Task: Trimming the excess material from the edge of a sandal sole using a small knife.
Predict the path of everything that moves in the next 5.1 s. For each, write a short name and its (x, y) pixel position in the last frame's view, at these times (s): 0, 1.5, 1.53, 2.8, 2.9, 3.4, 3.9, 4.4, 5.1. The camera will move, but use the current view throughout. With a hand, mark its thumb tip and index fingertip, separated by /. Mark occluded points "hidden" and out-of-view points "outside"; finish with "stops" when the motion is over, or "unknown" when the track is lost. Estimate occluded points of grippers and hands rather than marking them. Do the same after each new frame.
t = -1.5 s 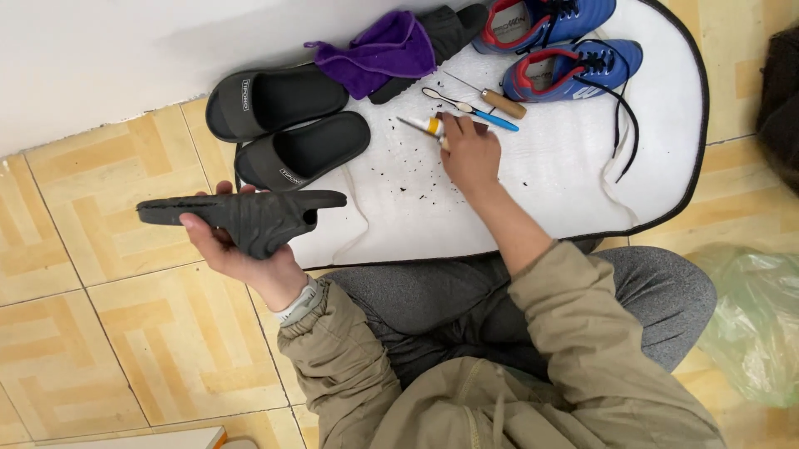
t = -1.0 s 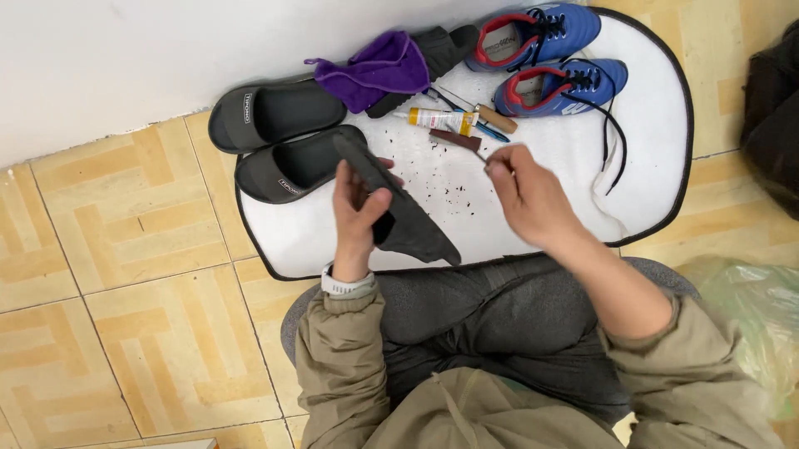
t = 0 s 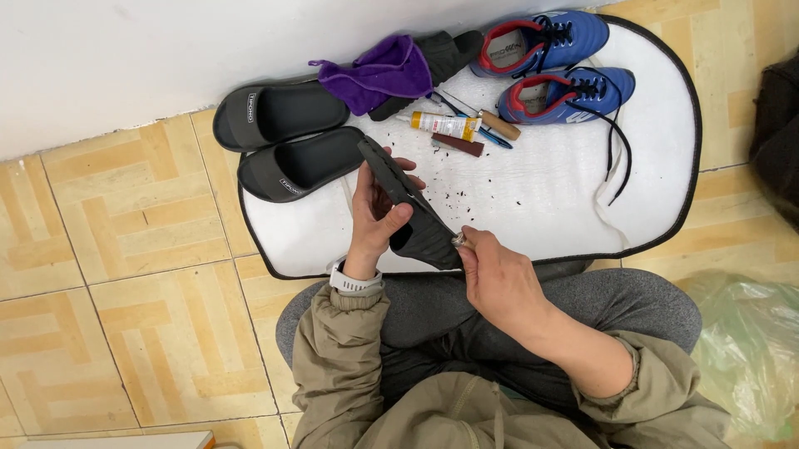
left hand: (414, 210)/(389, 151) (433, 212)/(407, 158) (433, 213)/(407, 157) (428, 211)/(400, 158) (431, 214)/(401, 158) (431, 212)/(405, 160) (437, 216)/(405, 163) (436, 220)/(407, 162) (437, 224)/(404, 161)
right hand: (461, 247)/(468, 230) (464, 237)/(464, 243) (468, 232)/(466, 247) (456, 237)/(465, 219) (462, 235)/(458, 234) (454, 231)/(468, 214) (459, 238)/(476, 216) (464, 233)/(475, 229) (456, 242)/(460, 250)

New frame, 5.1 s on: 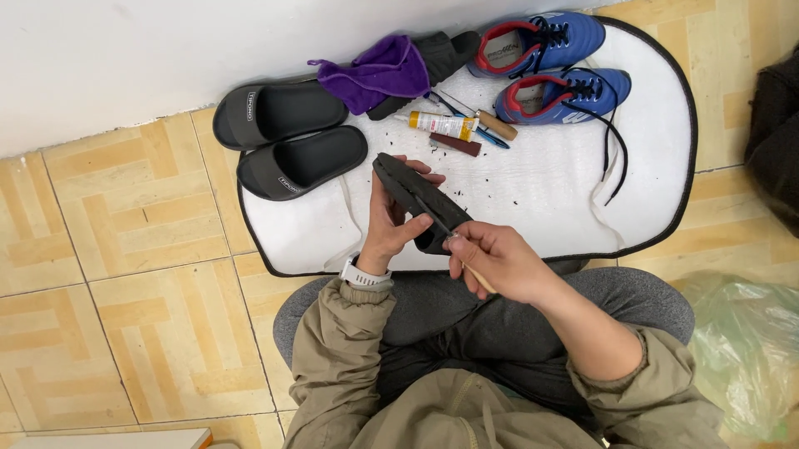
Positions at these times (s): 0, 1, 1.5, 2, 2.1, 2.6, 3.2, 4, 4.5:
black ribbed slide sandal: (422, 202) (426, 200) (430, 202) (430, 205) (430, 205) (429, 209) (404, 204) (420, 210) (418, 209)
small wooden-handled knife: (454, 243) (463, 225) (471, 227) (469, 243) (469, 235) (468, 232) (489, 233) (465, 235) (464, 236)
left hand: (436, 219)/(404, 157) (440, 212)/(419, 154) (446, 215)/(419, 155) (448, 221)/(418, 157) (446, 218)/(415, 160) (444, 222)/(413, 162) (400, 191)/(368, 155) (434, 216)/(397, 156) (433, 217)/(394, 160)
right hand: (456, 237)/(460, 245) (459, 232)/(466, 223) (462, 225)/(481, 215) (471, 233)/(475, 240) (464, 241)/(478, 224) (458, 240)/(472, 227) (480, 240)/(495, 229) (459, 241)/(463, 223) (462, 239)/(467, 221)

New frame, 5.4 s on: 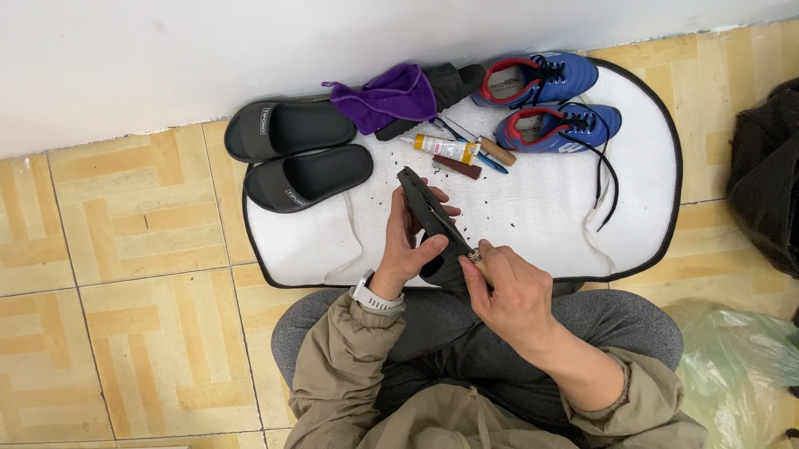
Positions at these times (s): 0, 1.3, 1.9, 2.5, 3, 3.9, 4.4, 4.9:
black ribbed slide sandal: (433, 224) (439, 226) (441, 228) (439, 228) (437, 225) (446, 224) (468, 231) (444, 224)
small wooden-handled knife: (474, 254) (475, 249) (478, 252) (467, 266) (473, 246) (474, 241) (487, 220) (491, 239)
left hand: (450, 240)/(426, 180) (454, 239)/(431, 188) (452, 235)/(428, 188) (455, 245)/(425, 183) (456, 237)/(423, 181) (457, 230)/(433, 179) (483, 249)/(457, 196) (451, 221)/(427, 179)
right hand: (463, 256)/(479, 247) (463, 250)/(479, 240) (467, 253)/(483, 245) (479, 252)/(477, 261) (472, 252)/(482, 240) (482, 234)/(476, 239) (488, 221)/(484, 232) (481, 241)/(497, 232)

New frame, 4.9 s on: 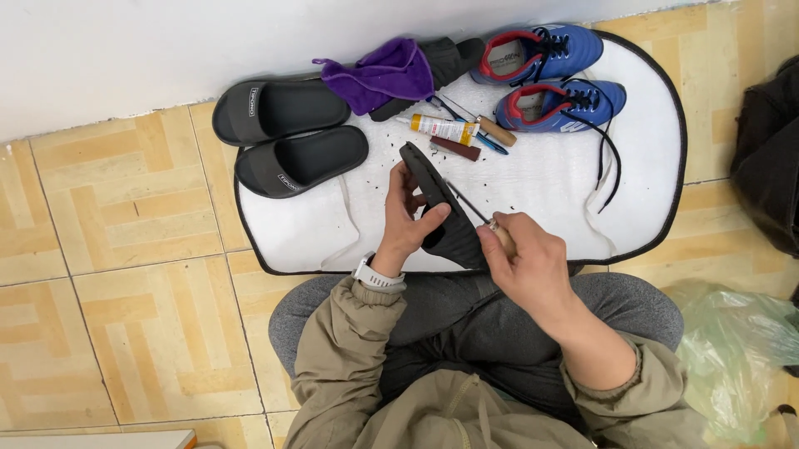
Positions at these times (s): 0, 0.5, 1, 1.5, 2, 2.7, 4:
small wooden-handled knife: (491, 224) (482, 223) (473, 237) (483, 224) (480, 221) (480, 221) (483, 227)
left hand: (449, 206)/(424, 163) (459, 219)/(431, 173) (453, 214)/(412, 165) (442, 206)/(412, 162) (451, 212)/(423, 166) (449, 209)/(424, 168) (459, 218)/(429, 175)
right hand: (479, 226)/(496, 217) (470, 219)/(484, 218) (483, 220)/(485, 243) (468, 226)/(485, 216) stops

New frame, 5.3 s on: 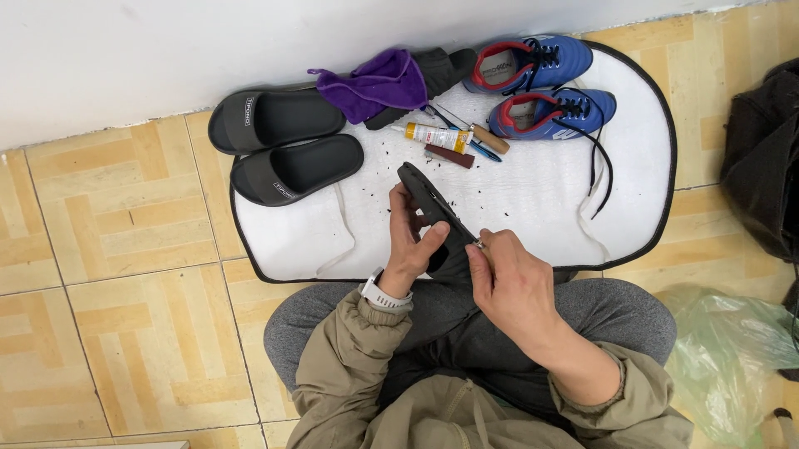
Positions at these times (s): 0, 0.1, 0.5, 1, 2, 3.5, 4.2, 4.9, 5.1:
black ribbed slide sandal: (438, 218) (439, 219) (441, 218) (436, 220) (464, 233) (444, 221) (445, 231) (419, 217) (419, 218)
small wooden-handled knife: (479, 244) (480, 245) (479, 240) (485, 249) (503, 230) (477, 244) (497, 214) (449, 231) (443, 230)
left hand: (445, 224)/(422, 184) (447, 224)/(422, 184) (458, 231)/(430, 187) (440, 223)/(419, 185) (473, 247)/(453, 199) (467, 235)/(428, 191) (457, 240)/(427, 182) (440, 224)/(402, 173) (440, 224)/(403, 174)
right hand: (468, 245)/(481, 241) (468, 244)/(481, 241) (469, 240)/(480, 239) (479, 250)/(489, 243) (492, 236)/(504, 227) (467, 245)/(479, 241) (498, 217)/(495, 204) (448, 235)/(446, 229) (446, 235)/(444, 231)

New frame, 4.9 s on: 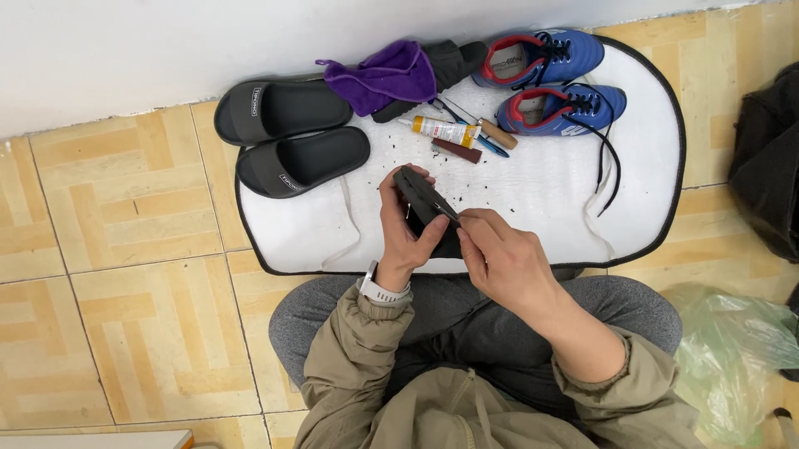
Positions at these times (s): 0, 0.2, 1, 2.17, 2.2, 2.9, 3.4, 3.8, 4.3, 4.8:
black ribbed slide sandal: (428, 210) (429, 210) (441, 214) (451, 222) (450, 222) (450, 212) (455, 217) stops
small wooden-handled knife: (459, 223) (454, 222) (463, 225) (482, 219) stops
left hand: (450, 217)/(412, 165) (450, 216)/(413, 165) (462, 231)/(428, 169) (457, 219)/(435, 168) (457, 219)/(435, 168) (467, 227)/(441, 176) (465, 230)/(448, 181) (466, 229)/(440, 181) (469, 230)/(447, 183) (463, 231)/(447, 187)
right hand: (459, 227)/(456, 221) (457, 227)/(455, 224) (462, 227)/(464, 225) (488, 223)/(479, 226) (486, 224)/(478, 225) (471, 220)/(476, 227) (478, 214)/(478, 219) (478, 223)/(478, 233) (475, 219)/(477, 228) (483, 224)/(477, 233)

